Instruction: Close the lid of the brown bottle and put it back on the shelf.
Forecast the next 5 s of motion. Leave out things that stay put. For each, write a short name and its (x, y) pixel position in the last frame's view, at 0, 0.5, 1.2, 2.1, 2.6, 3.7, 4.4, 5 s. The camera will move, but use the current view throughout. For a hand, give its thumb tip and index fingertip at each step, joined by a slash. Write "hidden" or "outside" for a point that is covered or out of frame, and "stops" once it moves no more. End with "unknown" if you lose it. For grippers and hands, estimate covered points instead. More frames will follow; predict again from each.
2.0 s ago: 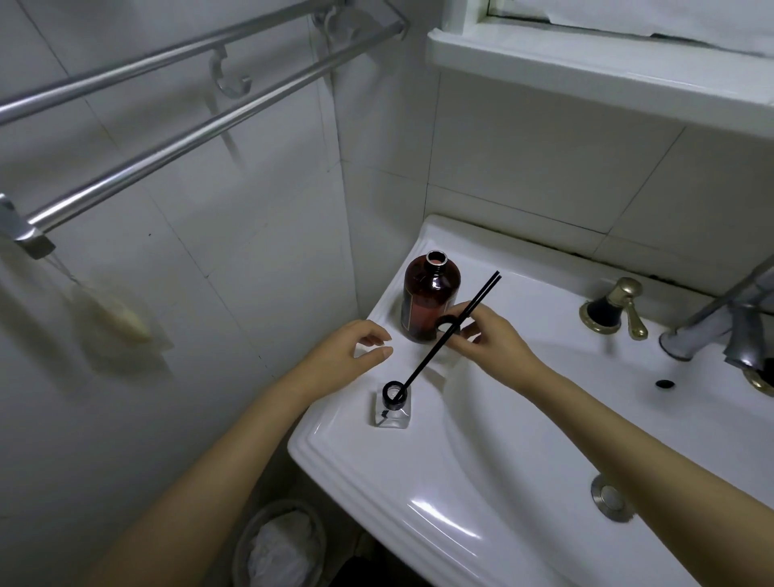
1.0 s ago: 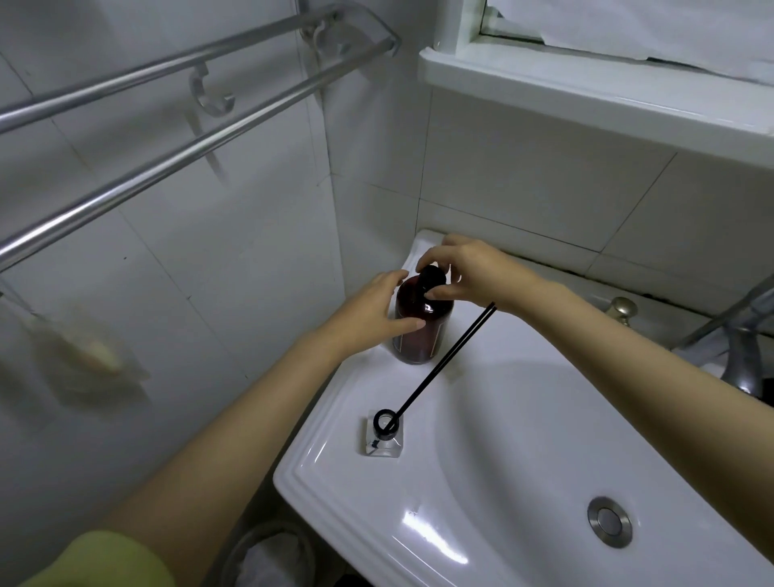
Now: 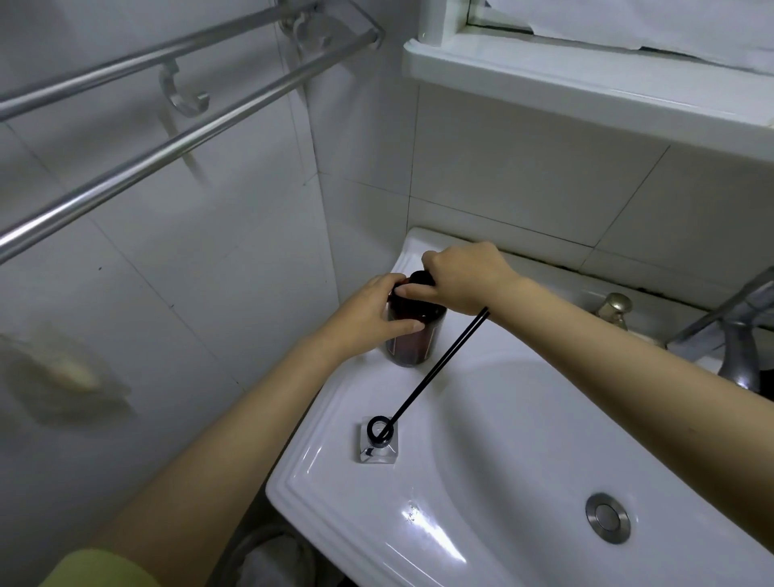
brown bottle: (414, 324) (413, 324) (413, 325) (413, 326) (413, 326) (416, 318) (424, 298) (444, 212)
black bottle cap: (422, 280) (420, 278) (420, 281) (420, 284) (422, 281) (422, 283) (425, 245) (452, 108)
left hand: (419, 321)/(411, 280) (420, 320)/(410, 277) (419, 320)/(409, 275) (420, 321)/(407, 275) (421, 320)/(410, 278) (409, 346)/(391, 306) (386, 322)/(371, 284) (371, 257)/(353, 208)
right hand: (397, 284)/(440, 274) (403, 285)/(450, 290) (414, 292)/(413, 269) (408, 300)/(409, 269) (406, 295)/(418, 280) (405, 355)/(414, 298) (407, 327)/(418, 281) (422, 252)/(425, 199)

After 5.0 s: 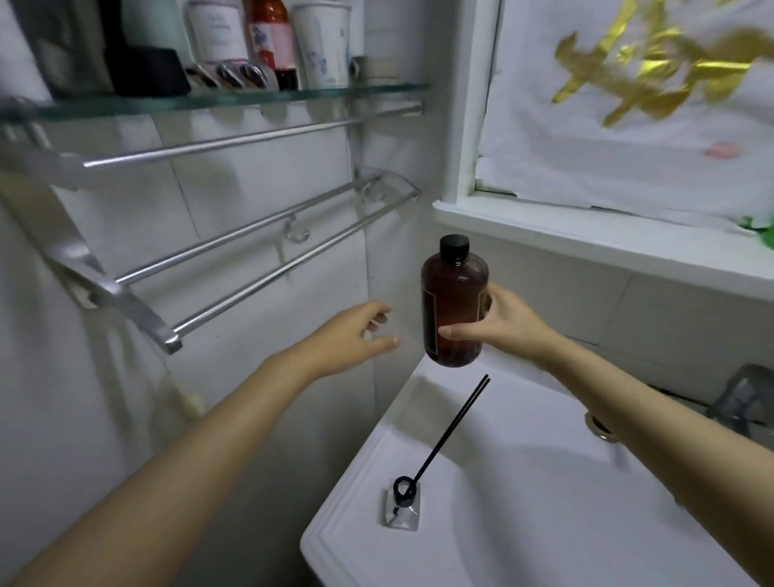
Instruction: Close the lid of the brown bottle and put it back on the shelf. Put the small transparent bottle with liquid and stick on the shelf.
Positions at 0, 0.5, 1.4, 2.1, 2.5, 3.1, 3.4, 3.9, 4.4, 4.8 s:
brown bottle: (453, 306) (429, 232) (394, 43) (331, 8) (308, 11) stops
black bottle cap: (455, 247) (435, 142) outside outside outside stops
left hand: (404, 335)/(393, 302) (365, 255)/(356, 227) (341, 76)/(328, 53) (309, 36)/(302, 20) (300, 33)/(294, 15) (324, 45)/(319, 27) (366, 115)/(357, 102) (391, 292)/(383, 277) (397, 391)/(392, 376) (393, 439)/(388, 426)
right hand: (439, 332)/(442, 298) (414, 255)/(418, 232) (367, 33)/(374, 25) outside outside/(284, 13) (334, 20)/(350, 39) (379, 94)/(391, 98) (441, 268)/(440, 265) (470, 362)/(461, 361) (441, 437)/(436, 433)

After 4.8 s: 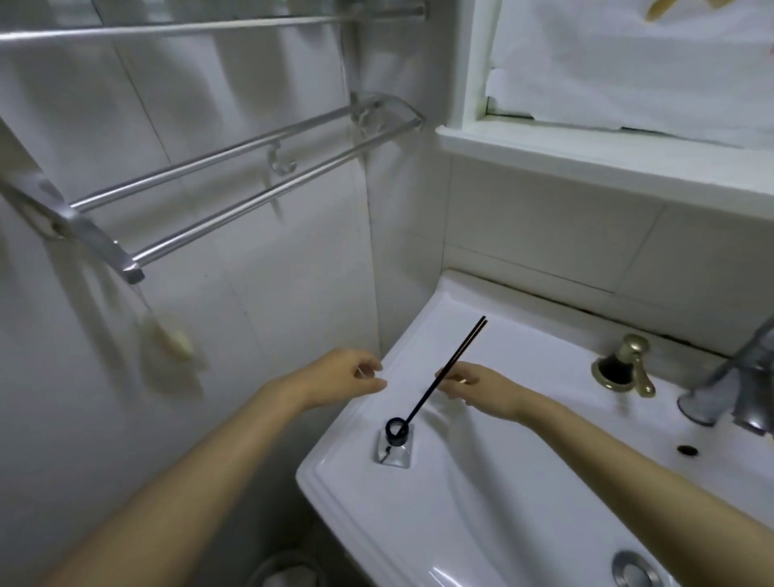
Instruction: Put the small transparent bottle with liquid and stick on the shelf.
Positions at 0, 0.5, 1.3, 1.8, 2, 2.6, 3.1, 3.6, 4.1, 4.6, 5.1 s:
small transparent bottle: (394, 445) (389, 439) (371, 384) (360, 261) (353, 190) outside outside hidden hidden hidden hidden
black reed sticks: (441, 374) (442, 374) (431, 290) (434, 115) (436, 4) outside hidden hidden hidden hidden hidden
left hand: (386, 382)/(382, 370) (376, 412)/(376, 400) (351, 389)/(352, 376) (325, 290)/(328, 273) (310, 232)/(311, 217) outside outside outside outside outside outside
right hand: (436, 382)/(433, 378) (399, 463)/(395, 426) (379, 396)/(376, 372) (363, 273)/(363, 250) (352, 210)/(356, 198) outside outside unknown

